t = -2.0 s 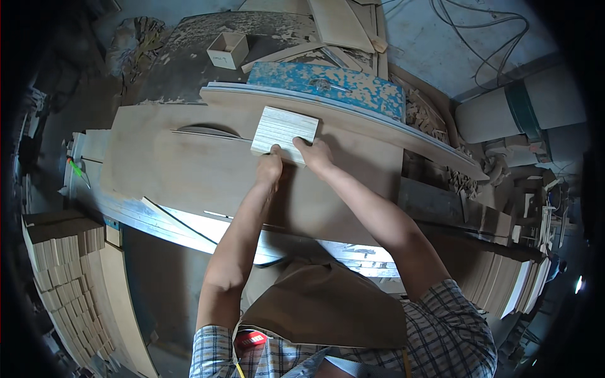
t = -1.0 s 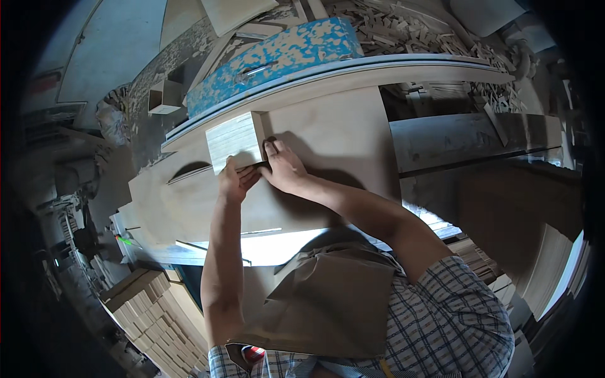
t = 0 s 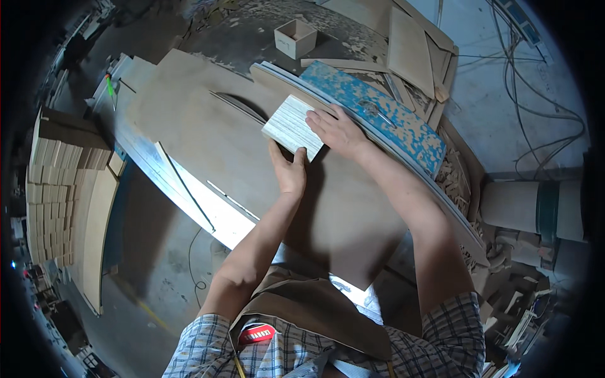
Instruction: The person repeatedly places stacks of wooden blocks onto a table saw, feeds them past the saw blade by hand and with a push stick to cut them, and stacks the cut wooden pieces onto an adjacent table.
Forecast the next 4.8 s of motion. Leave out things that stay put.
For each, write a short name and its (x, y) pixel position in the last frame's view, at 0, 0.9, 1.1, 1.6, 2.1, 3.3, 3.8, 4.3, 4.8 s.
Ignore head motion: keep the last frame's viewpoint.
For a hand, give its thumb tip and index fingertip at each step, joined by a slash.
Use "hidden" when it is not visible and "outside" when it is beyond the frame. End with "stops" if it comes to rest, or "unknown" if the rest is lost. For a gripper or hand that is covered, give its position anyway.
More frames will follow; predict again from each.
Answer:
stack of pale wooden boards: (295, 128) (258, 109) (260, 106) (241, 96) (219, 78) (150, 109) (134, 116) (120, 226) (109, 288)
bundle of narrow wooden offcut strips: hidden hidden hidden (237, 110) (220, 106) stops
left hand: (304, 150)/(276, 138) (270, 130)/(247, 124) (270, 129)/(248, 122) (251, 118)/(232, 113) (197, 155)/(190, 148) (166, 107)/(171, 117) (135, 120)/(144, 119) (142, 227)/(150, 216) (131, 281)/(138, 272)
right hand: (324, 132)/(310, 118) (293, 111)/(276, 99) (294, 110)/(277, 98) (277, 100)/(260, 89) (248, 83)/(233, 74) (160, 100)/(171, 101) (142, 105)/(161, 98) (145, 207)/(154, 203) (130, 266)/(136, 258)

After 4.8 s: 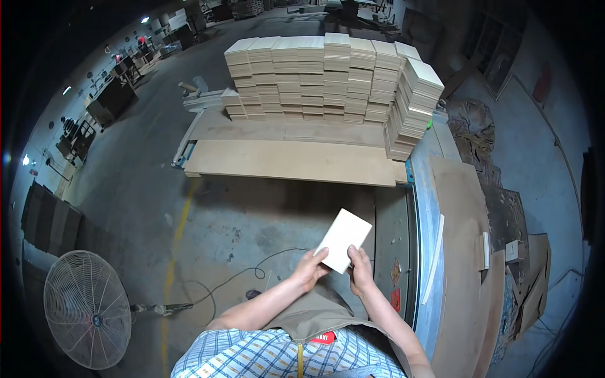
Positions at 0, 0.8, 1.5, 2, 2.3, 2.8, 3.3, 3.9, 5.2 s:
stack of pale wooden boards: (343, 240) (222, 88) (236, 89) (232, 90) (232, 90) (232, 90) hidden hidden hidden
long thin wooden push stick: (434, 260) (434, 260) (434, 260) (439, 250) (440, 252) (462, 253) (458, 363) (450, 271) hidden
bundle of narrow wooden offcut strips: (484, 251) (484, 251) (484, 251) (484, 251) (484, 251) (485, 256) (482, 365) hidden hidden
left hand: (325, 247)/(330, 247) (215, 92)/(220, 98) (231, 87)/(230, 97) (271, 174)/(273, 177) (307, 224)/(310, 221) (296, 258)/(298, 256) (341, 244)/(344, 243) (361, 254)/(364, 254) unknown
right hand: (355, 247)/(352, 243) (311, 234)/(310, 234) (314, 241)/(312, 243) (421, 284)/(433, 285) (422, 282)/(426, 284) (443, 265)/(438, 268) (433, 364)/(429, 362) (417, 303)/(428, 296) unknown

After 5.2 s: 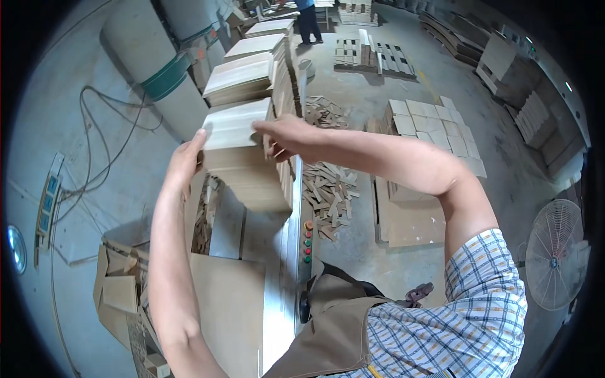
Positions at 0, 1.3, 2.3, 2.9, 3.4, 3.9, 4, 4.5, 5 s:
stack of pale wooden boards: (236, 130) (242, 128) (236, 130) (233, 131) (229, 134) (225, 273) (240, 294) (226, 321) (231, 322)
left hand: (199, 134)/(204, 146) (216, 135)/(212, 141) (213, 135)/(199, 138) (224, 137)/(208, 143) (213, 144)/(208, 151) (223, 295)/(214, 285) (238, 311)/(231, 306) (242, 331)/(229, 336) (245, 329)/(228, 335)
right hand: (254, 127)/(261, 143) (247, 137)/(251, 141) (249, 149)/(259, 153) (244, 141)/(264, 149) (243, 139)/(263, 150) (242, 268)/(241, 256) (241, 280)/(242, 271) (236, 313)/(217, 295) (243, 313)/(223, 295)

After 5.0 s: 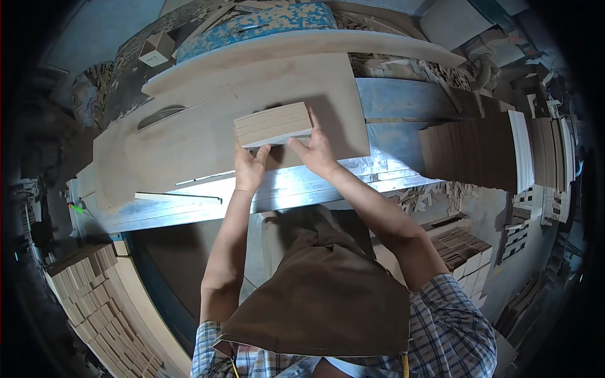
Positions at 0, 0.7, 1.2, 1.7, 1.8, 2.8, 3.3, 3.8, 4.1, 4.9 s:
stack of pale wooden boards: (273, 126) (274, 125) (288, 118) (220, 151) (217, 154) (248, 97) (233, 88) (230, 85) (229, 82) (194, 97)
left hand: (268, 146)/(248, 125) (267, 145)/(247, 128) (269, 143)/(244, 123) (193, 160)/(199, 145) (189, 166)/(196, 150) (233, 111)/(246, 118) (230, 101)/(235, 114) (231, 93)/(234, 106) (234, 89)/(235, 103) (210, 105)/(194, 117)
right hand: (292, 139)/(309, 106) (292, 137)/(307, 105) (307, 128)/(307, 121) (241, 147)/(240, 127) (228, 140)/(233, 133) (258, 97)/(264, 101) (240, 93)/(262, 94) (255, 78)/(264, 86) (252, 69)/(232, 68) (214, 78)/(196, 81)

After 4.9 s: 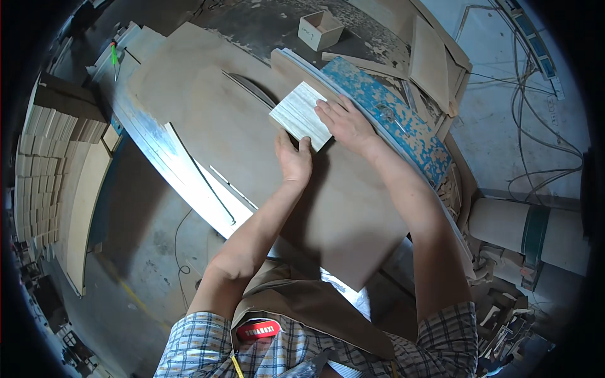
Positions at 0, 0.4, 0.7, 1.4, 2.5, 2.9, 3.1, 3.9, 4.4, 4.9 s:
stack of pale wooden boards: (302, 115) (285, 102) (287, 100) (264, 81) (161, 92) (177, 81) (166, 83) (141, 228) (93, 253) (37, 242)
left hand: (306, 138)/(283, 127) (288, 121)/(268, 112) (288, 121)/(268, 112) (244, 105)/(234, 104) (153, 97)/(158, 108) (167, 89)/(168, 100) (146, 93)/(156, 96) (133, 255)/(142, 245) (92, 276)/(95, 267) (37, 254)/(41, 248)
right hand: (334, 122)/(320, 107) (315, 108)/(299, 92) (316, 106)/(301, 91) (290, 86)/(273, 71) (166, 88)/(158, 81) (165, 81)/(182, 80) (153, 81)/(175, 75) (131, 237)/(138, 229) (93, 264)/(100, 260) (118, 255)/(120, 256)

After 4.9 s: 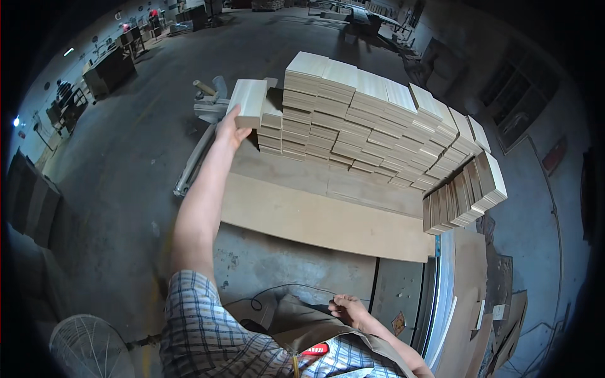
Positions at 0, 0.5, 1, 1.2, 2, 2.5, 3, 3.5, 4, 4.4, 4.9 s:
stack of pale wooden boards: (247, 102) (268, 94) (269, 92) (252, 99) hidden hidden hidden hidden hidden hidden hidden
long thin wooden push stick: (445, 331) (445, 331) (445, 331) (445, 331) (463, 319) (456, 330) outside (454, 330) (453, 332) hidden hidden
bundle of narrow wooden offcut strips: (479, 315) (479, 315) (479, 315) (479, 315) (479, 315) (477, 329) outside hidden hidden hidden hidden
left hand: (238, 106)/(240, 112) (266, 90)/(262, 98) (252, 93)/(251, 99) (227, 107)/(228, 108) (319, 309)/(318, 305) (317, 309)/(319, 306) (354, 299)/(357, 297) (357, 306)/(359, 305) (382, 328)/(382, 327) outside unknown
right hand: (335, 298)/(333, 300) (328, 296)/(326, 295) (331, 300)/(329, 302) (361, 305)/(357, 307) (436, 335)/(434, 334) (434, 340)/(429, 339) outside (424, 352)/(427, 351) (429, 351)/(431, 351) outside unknown

